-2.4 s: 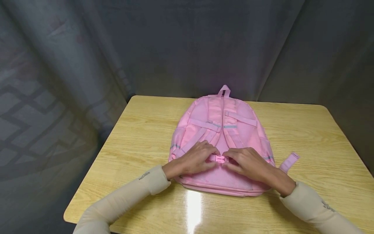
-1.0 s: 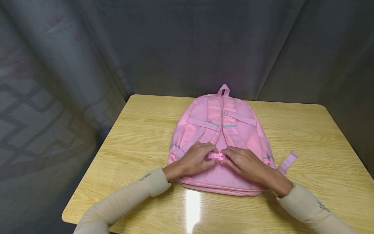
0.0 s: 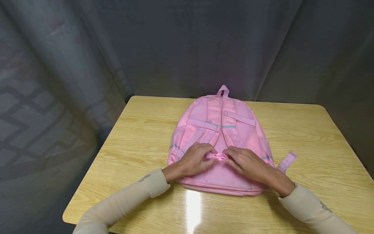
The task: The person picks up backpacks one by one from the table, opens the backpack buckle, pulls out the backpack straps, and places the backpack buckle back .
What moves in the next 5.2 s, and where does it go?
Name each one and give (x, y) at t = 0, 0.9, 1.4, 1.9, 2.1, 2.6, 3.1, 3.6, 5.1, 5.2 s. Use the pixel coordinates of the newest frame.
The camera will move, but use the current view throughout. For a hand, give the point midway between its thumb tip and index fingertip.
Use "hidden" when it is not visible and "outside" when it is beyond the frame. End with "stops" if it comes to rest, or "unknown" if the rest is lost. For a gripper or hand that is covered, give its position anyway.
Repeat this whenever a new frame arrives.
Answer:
left hand: (219, 160) (219, 157) (223, 159) (224, 163) (223, 164) (223, 164) (220, 153) (224, 151) (227, 157) (227, 156)
right hand: (227, 159) (232, 155) stops

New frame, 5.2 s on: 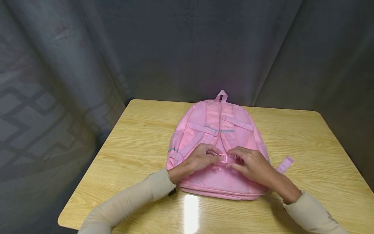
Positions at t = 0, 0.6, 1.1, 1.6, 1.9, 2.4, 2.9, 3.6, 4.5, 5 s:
right hand: (231, 162) (233, 164) (233, 166) (231, 165) (231, 165) (231, 166) (231, 167) stops

